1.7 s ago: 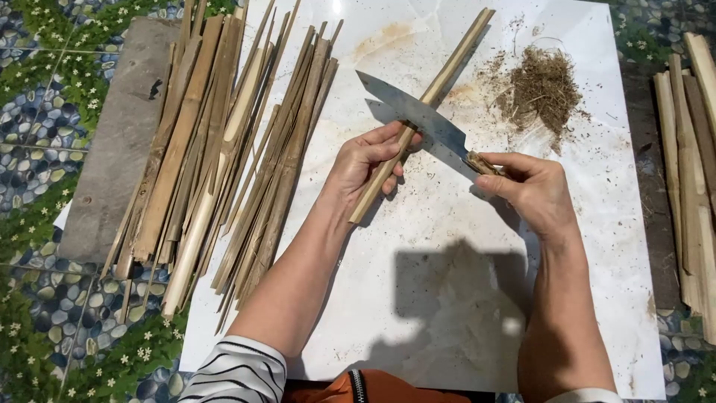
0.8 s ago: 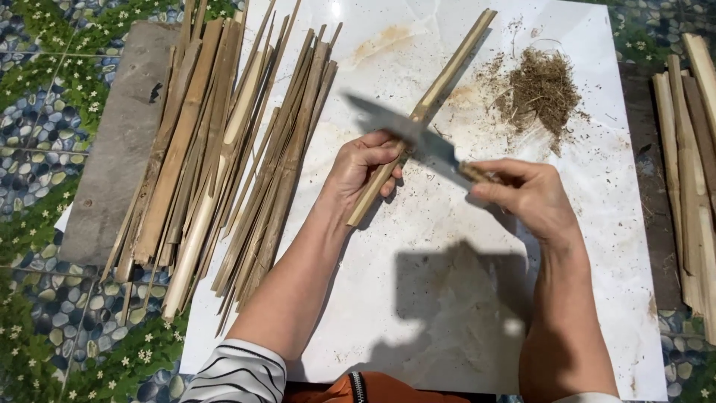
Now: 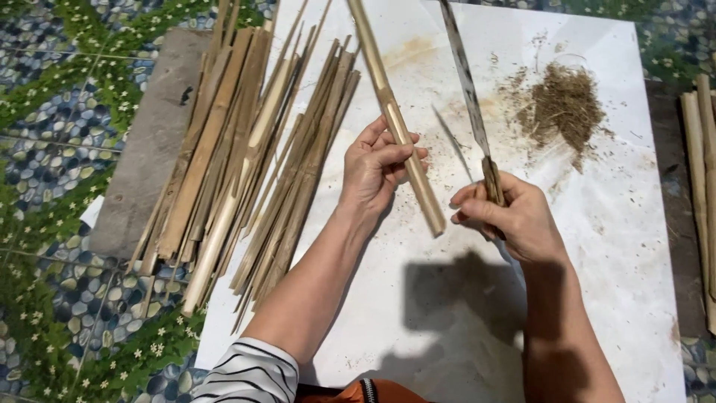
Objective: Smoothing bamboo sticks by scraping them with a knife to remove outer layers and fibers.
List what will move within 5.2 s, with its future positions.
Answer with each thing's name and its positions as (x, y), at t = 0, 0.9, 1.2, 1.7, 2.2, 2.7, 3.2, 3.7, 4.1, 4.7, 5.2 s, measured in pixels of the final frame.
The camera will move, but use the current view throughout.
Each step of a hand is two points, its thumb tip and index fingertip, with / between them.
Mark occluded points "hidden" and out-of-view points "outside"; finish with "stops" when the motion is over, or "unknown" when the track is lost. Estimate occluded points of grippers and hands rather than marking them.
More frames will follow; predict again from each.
bamboo strip: (393, 112) (330, 93) (360, 106) (381, 113) (390, 113) (389, 118) (406, 110) (399, 125) (402, 119) (408, 124) (411, 122)
large knife with wooden handle: (477, 118) (508, 106) (461, 142) (400, 128) (426, 126) (423, 122) (422, 103) (418, 137) (432, 118) (427, 137) (441, 112)
left hand: (411, 151)/(398, 118) (313, 80)/(320, 71) (346, 110)/(347, 81) (380, 138)/(358, 112) (392, 134)/(368, 129) (389, 134)/(368, 140) (398, 132)/(402, 119) (393, 160)/(397, 133) (394, 144)/(397, 126) (398, 143)/(406, 135) (402, 141)/(412, 131)
right hand: (457, 205)/(473, 204) (485, 182)/(491, 177) (470, 187)/(478, 153) (442, 218)/(440, 180) (463, 201)/(458, 169) (460, 200)/(452, 170) (457, 170)/(451, 148) (459, 172)/(454, 155) (467, 158)/(461, 145) (472, 170)/(466, 157) (478, 156)/(473, 138)

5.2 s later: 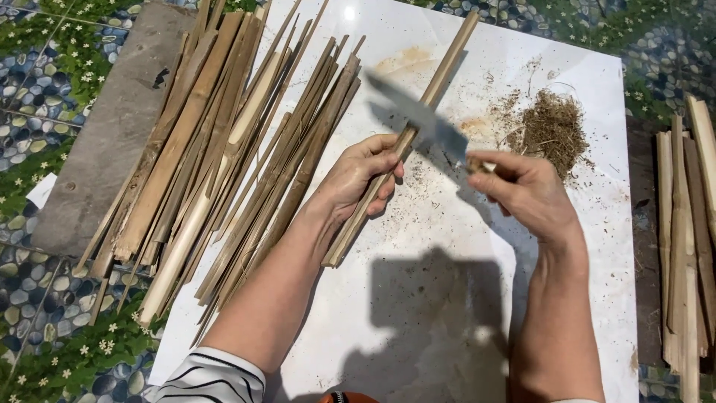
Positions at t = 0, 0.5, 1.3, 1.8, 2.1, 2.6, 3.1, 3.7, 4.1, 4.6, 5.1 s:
bamboo strip: (405, 138) (405, 138) (405, 130) (402, 128) (409, 121) (446, 88) (457, 86) (454, 94) (449, 90) (443, 95) (440, 93)
large knife with wooden handle: (436, 131) (417, 149) (418, 135) (411, 145) (422, 140) (498, 83) (474, 95) (500, 81) (474, 99) (503, 74) (475, 102)
left hand: (394, 157)/(405, 147) (392, 159)/(402, 157) (393, 150)/(399, 153) (388, 152)/(387, 168) (396, 151)/(399, 167) (433, 109)/(445, 81) (444, 111)/(458, 99) (439, 115)/(451, 88) (440, 109)/(450, 104) (432, 108)/(444, 86) (432, 104)/(445, 98)
right hand: (470, 180)/(466, 161) (459, 198)/(464, 187) (461, 174)/(466, 160) (454, 182)/(457, 169) (466, 184)/(471, 166) (530, 155)/(530, 135) (524, 175)/(517, 154) (534, 160)/(530, 141) (523, 174)/(516, 154) (532, 167)/(527, 149) (526, 176)/(521, 155)

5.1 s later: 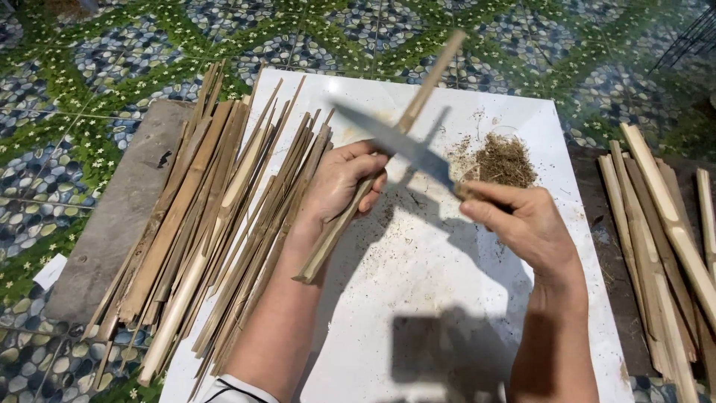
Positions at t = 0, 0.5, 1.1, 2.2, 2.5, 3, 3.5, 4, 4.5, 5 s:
bamboo strip: (387, 150) (389, 153) (386, 164) (400, 154) (398, 159) (390, 157) (406, 158) (396, 158) (392, 165) (380, 158)
large knife with wooden handle: (416, 153) (432, 142) (406, 161) (418, 164) (426, 162) (430, 148) (458, 129) (418, 159) (426, 137) (440, 140)
left hand: (382, 159)/(393, 153) (383, 162)/(393, 142) (383, 176)/(393, 161) (385, 170)/(365, 186) (387, 172)/(389, 177) (385, 168)/(399, 152) (395, 178)/(406, 151) (387, 172)/(377, 182) (390, 175)/(400, 149) (380, 166)/(388, 145)
right hand: (465, 208)/(462, 191) (466, 193)/(464, 181) (450, 211)/(448, 193) (459, 212)/(452, 208) (455, 209)/(446, 201) (459, 203)/(451, 195) (476, 189)/(468, 178) (462, 212)/(449, 202) (458, 194)/(451, 186) (480, 198)/(484, 201)

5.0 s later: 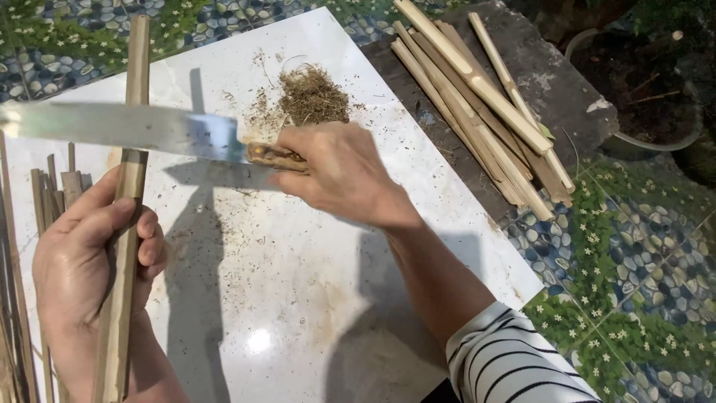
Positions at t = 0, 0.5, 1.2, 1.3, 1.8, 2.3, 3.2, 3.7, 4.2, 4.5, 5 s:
bamboo strip: (130, 190) (130, 193) (138, 193) (135, 186) (147, 218) (152, 228) (159, 223) (156, 228) (182, 230) (182, 229) (175, 233)
large knife with wooden handle: (173, 132) (168, 187) (149, 143) (168, 163) (168, 203) (160, 192) (186, 182) (196, 208) (218, 197) (211, 193) (209, 238)
left hand: (131, 203)/(135, 166) (134, 206)/(130, 191) (135, 207)/(144, 163) (135, 209)/(141, 175) (145, 239)/(153, 210) (148, 245)/(151, 216) (148, 243)/(164, 209) (152, 238)/(162, 256) (174, 248)/(193, 233) (176, 248)/(195, 233) (175, 254)/(189, 273)
right hand: (270, 169)/(281, 167) (259, 205)/(271, 190) (258, 186)/(247, 158) (256, 198)/(247, 171) (249, 201)/(238, 183) (223, 217)/(225, 201) (254, 200)/(250, 188) (266, 220)/(263, 210) (276, 220)/(276, 212) (273, 220)/(275, 214) (266, 246)/(267, 237)

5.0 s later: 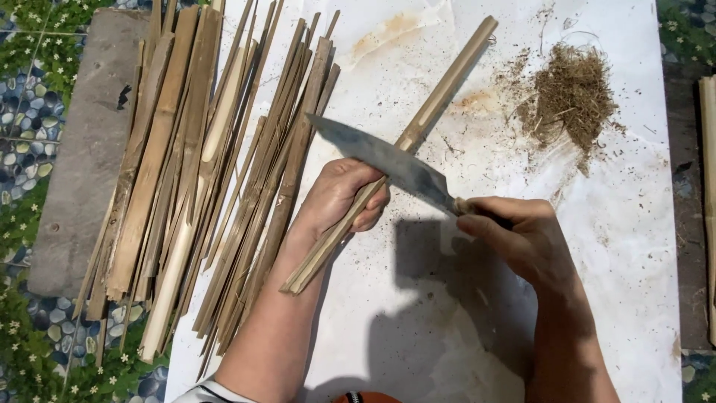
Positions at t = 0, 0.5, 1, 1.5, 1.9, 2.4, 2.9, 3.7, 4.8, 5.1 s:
bamboo strip: (396, 154) (397, 155) (393, 157) (399, 157) (403, 163) (404, 163) (403, 165) (399, 155) (401, 142) (409, 139)
large knife with wooden handle: (409, 174) (440, 138) (422, 176) (443, 145) (454, 138) (420, 175) (456, 137) (428, 172) (423, 175) (441, 158)
left hand: (383, 171)/(385, 196) (387, 163)/(404, 157) (379, 169)/(393, 170) (387, 168)/(404, 159) (392, 174)/(412, 156) (388, 179)/(371, 199) (393, 178)/(413, 159) (384, 179)/(394, 178) (388, 183)/(393, 205) (392, 189)/(404, 147)
right hand: (457, 216)/(459, 207) (478, 197)/(482, 194) (462, 215)/(460, 214) (479, 196)/(480, 195) (490, 198)/(493, 183) (471, 224)/(466, 208) (490, 198)/(495, 182) (474, 219)/(470, 206) (475, 226)/(470, 211) (487, 217)/(485, 200)

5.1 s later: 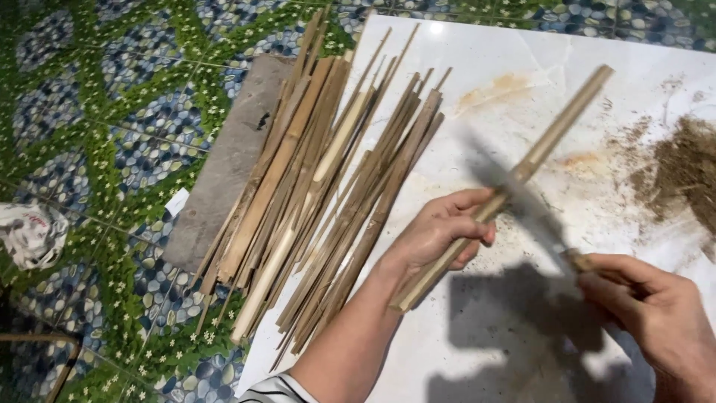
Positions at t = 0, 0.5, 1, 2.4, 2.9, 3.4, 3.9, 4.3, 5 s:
bamboo strip: (508, 188) (503, 187) (508, 191) (519, 198) (519, 197) (517, 201) (520, 205) (514, 201) (512, 204)
large knife with wooden handle: (535, 212) (533, 210) (555, 194) (567, 193) (511, 231) (563, 187) (520, 231) (567, 197) (588, 194)
left hand: (484, 233)/(501, 195) (482, 227)/(497, 195) (484, 233)/(504, 196) (490, 219)/(506, 202) (491, 236)/(493, 233) (490, 236)/(510, 201) (495, 246)/(504, 235) (492, 245)/(507, 199) (490, 220)/(508, 195)
right hand: (582, 282)/(581, 264) (577, 277)/(573, 260) (594, 267)/(594, 250) (605, 274)/(599, 251) (573, 292)/(561, 273) (603, 267)/(598, 253) (578, 293)/(564, 279) (603, 273)/(588, 263) (611, 263)/(598, 249)

